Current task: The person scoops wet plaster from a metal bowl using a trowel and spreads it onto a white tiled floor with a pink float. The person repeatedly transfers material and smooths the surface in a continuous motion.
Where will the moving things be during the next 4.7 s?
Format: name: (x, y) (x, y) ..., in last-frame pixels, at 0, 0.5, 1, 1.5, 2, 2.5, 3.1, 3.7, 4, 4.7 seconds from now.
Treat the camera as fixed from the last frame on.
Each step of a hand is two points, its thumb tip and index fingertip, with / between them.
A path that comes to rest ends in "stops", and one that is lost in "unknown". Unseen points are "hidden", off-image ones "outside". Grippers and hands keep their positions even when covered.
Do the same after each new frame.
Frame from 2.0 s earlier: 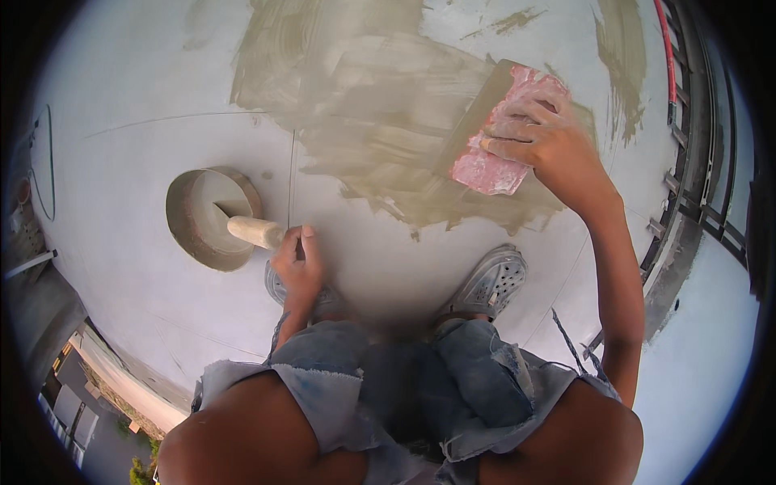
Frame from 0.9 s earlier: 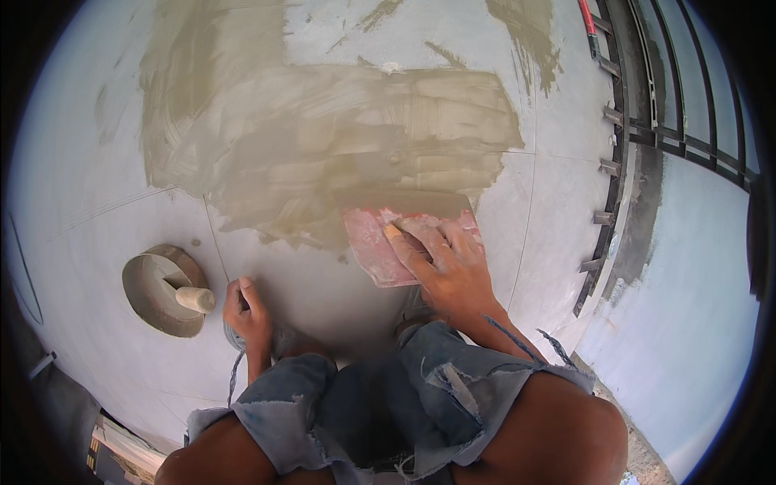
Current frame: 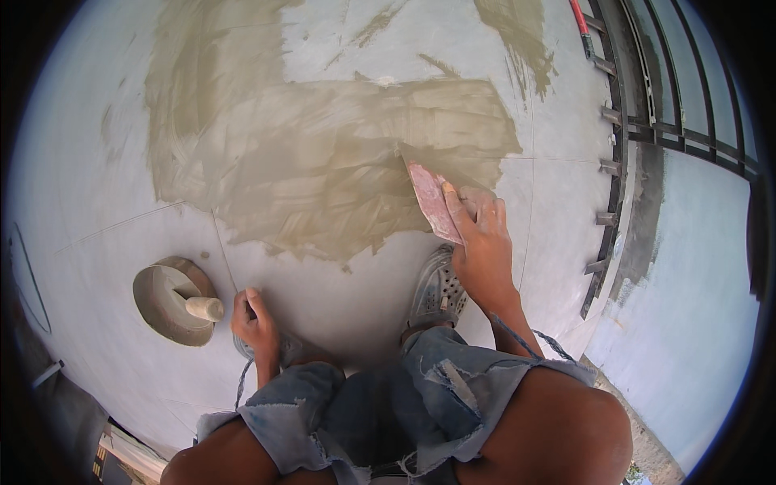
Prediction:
pink plastic float: (430, 200) (512, 196) (490, 212) (481, 213) (474, 216) (235, 345) (212, 352) (204, 335) (208, 366) (201, 352)
putty knife with wooden handle: (195, 304) (195, 304) (195, 304) (192, 312) (181, 356) (196, 345) (184, 320) (227, 394) (178, 335) (242, 415)
left hand: (249, 290)/(255, 292) (268, 306)/(270, 308) (174, 312)/(197, 319) (185, 299)/(200, 312) (191, 352)/(201, 355) (227, 352)/(218, 347) (242, 375)/(231, 366) (240, 374)/(234, 364) (236, 377)/(234, 368) (218, 383)/(227, 369)
right hand: (462, 237)/(450, 191) (507, 228)/(519, 221) (493, 241)/(501, 231) (491, 242)/(491, 234) (486, 243)/(491, 232) (275, 355)/(231, 341) (222, 379)/(187, 362) (212, 364)/(181, 344) (218, 392)/(189, 373) (210, 374)/(179, 358)

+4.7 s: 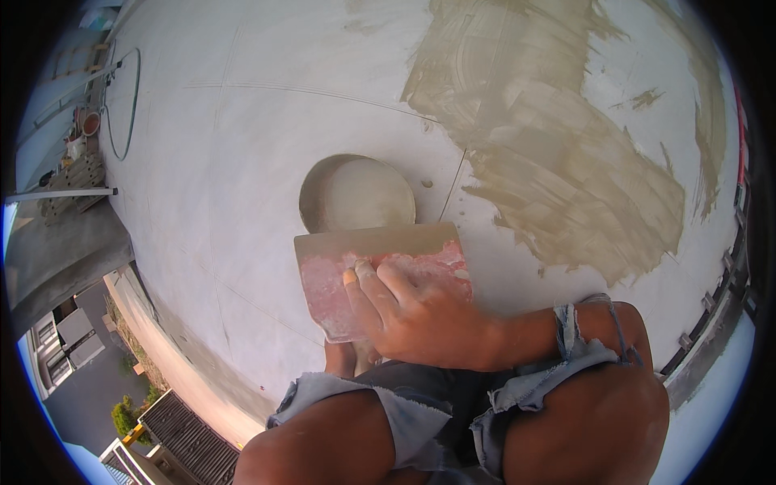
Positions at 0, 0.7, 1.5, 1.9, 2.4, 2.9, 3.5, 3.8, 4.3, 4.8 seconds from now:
pink plastic float: (378, 276) (389, 186) (391, 198) stops
putty knife with wooden handle: (364, 358) (301, 297) (573, 278) (683, 253) (689, 229) (680, 195) (631, 175) (583, 220) (550, 187) (552, 190)
left hand: (340, 310)/(352, 300) (286, 304)/(306, 288) (568, 282)/(568, 261) (496, 278)/(503, 266) (431, 279)/(435, 270) (434, 276)/(437, 267) stops
right hand: (383, 305)/(362, 271) (397, 171)/(405, 149) (563, 299)/(577, 264) (667, 244)/(680, 233) (671, 218)/(684, 206) (657, 188)/(669, 172) (601, 176)/(617, 145) (557, 219)/(574, 189) (522, 193)/(534, 157) (526, 196)/(539, 162)

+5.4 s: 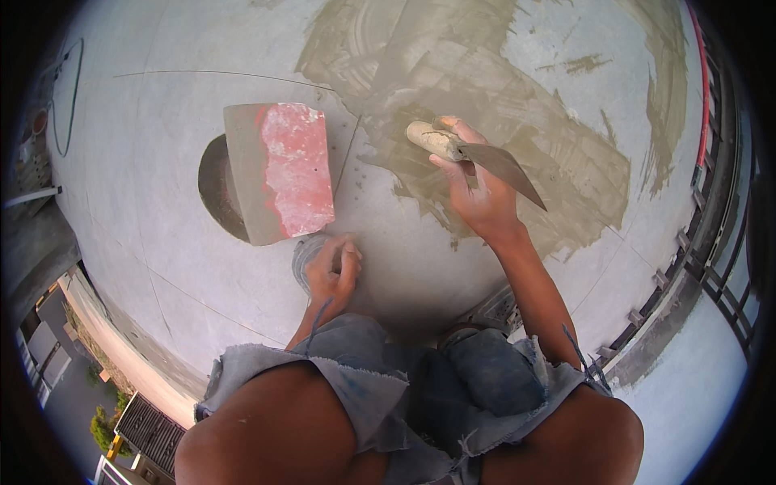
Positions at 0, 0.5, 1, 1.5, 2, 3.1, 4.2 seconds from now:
pink plastic float: (280, 171) (280, 171) (280, 171) (280, 171) (279, 167) (428, 122) (458, 106)
putty knife with wooden handle: (464, 152) (515, 188) (542, 154) (218, 227) (210, 234) (332, 213) (317, 205)
left hand: (348, 246)/(351, 238) (343, 247)/(347, 238) (363, 250)/(358, 226) (280, 234)/(282, 242) (274, 233)/(275, 238) (361, 237)/(347, 238) (355, 228)/(344, 231)
right hand: (433, 159)/(447, 121) (483, 190)/(502, 156) (508, 174)/(521, 139) (328, 179)/(362, 126) (317, 182)/(348, 139) (477, 153)/(444, 112) (496, 155)/(478, 109)

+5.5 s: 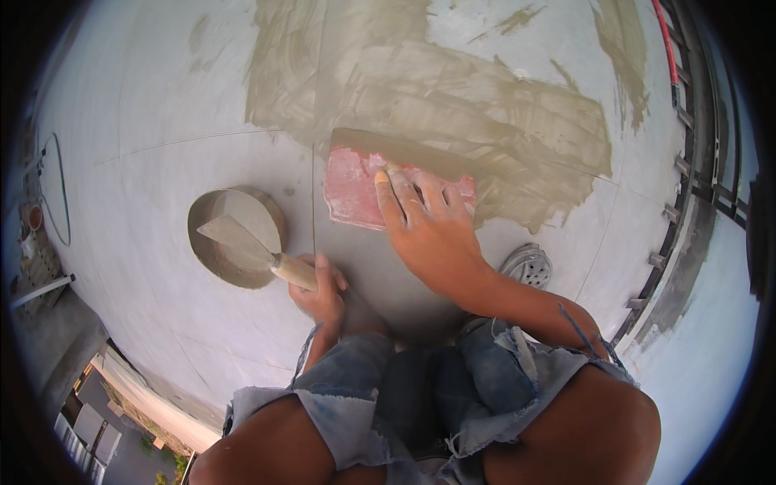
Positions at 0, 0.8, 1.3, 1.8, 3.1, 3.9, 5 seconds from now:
pink plastic float: (390, 179) (474, 192) (474, 192) (476, 188) (516, 178) (511, 182) (593, 134)
putty knife with wooden handle: (269, 257) (264, 249) (266, 248) (266, 249) (266, 243) stops
right hand: (404, 219)/(390, 174) (482, 229)/(475, 191) (479, 226)/(471, 189) (478, 223)/(473, 184) (492, 221)/(503, 167) (486, 223)/(501, 174) (608, 170)/(592, 127)

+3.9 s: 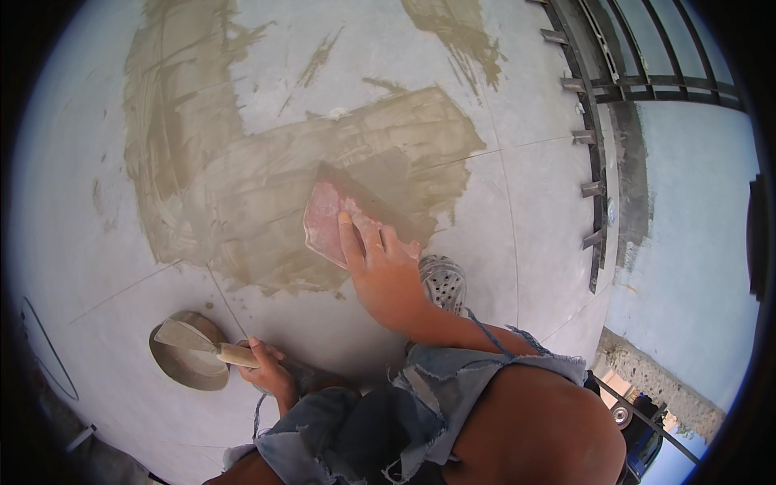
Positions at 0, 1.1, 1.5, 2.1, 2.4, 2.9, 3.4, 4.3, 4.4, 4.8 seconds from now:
pink plastic float: (355, 219) (401, 133) (425, 159) (435, 231) (440, 204) (425, 209) (425, 221) (417, 164) (435, 158) (388, 174)
right hand: (366, 258)/(351, 213) (457, 148)/(414, 120) (481, 152)/(442, 145) (473, 249)/(446, 224) (481, 229)/(451, 201) (464, 227)/(436, 204) (462, 236)/(434, 214) (452, 192)/(440, 165) (453, 190)/(445, 164) (431, 212)/(404, 183)

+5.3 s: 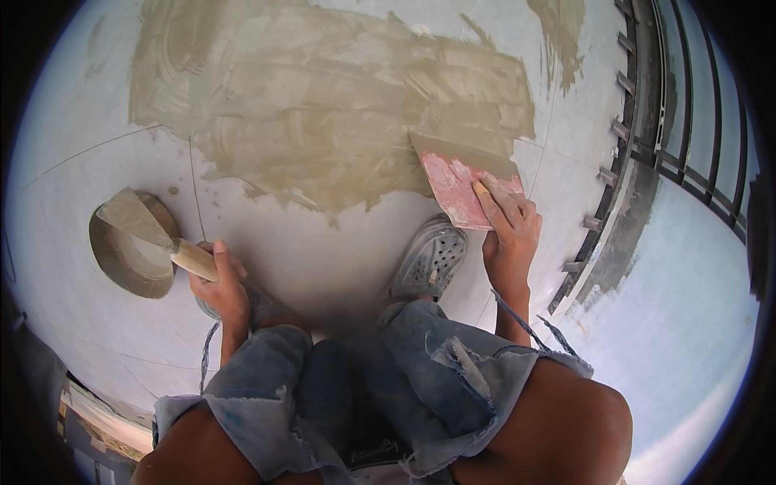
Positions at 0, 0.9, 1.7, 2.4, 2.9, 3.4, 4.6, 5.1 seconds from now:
pink plastic float: (467, 178) (527, 146) (404, 105) (446, 107) (391, 121) (329, 121) (382, 132) (511, 153)
putty knife with wooden handle: (167, 244) (169, 244) (176, 241) (184, 237) (193, 228) (191, 229) (163, 246) (162, 240)
left hand: (217, 242)/(215, 249) (216, 243)/(214, 249) (222, 241)/(218, 248) (227, 239)/(223, 246) (233, 235)/(227, 242) (230, 236)/(226, 244) (211, 241)/(209, 244) (208, 240)/(208, 245)
right hand: (496, 219)/(480, 187) (545, 161)/(551, 152) (438, 107)/(447, 91) (474, 127)/(488, 114) (422, 125)/(433, 105) (355, 130)/(368, 96) (419, 153)/(434, 124) (529, 173)/(539, 156)

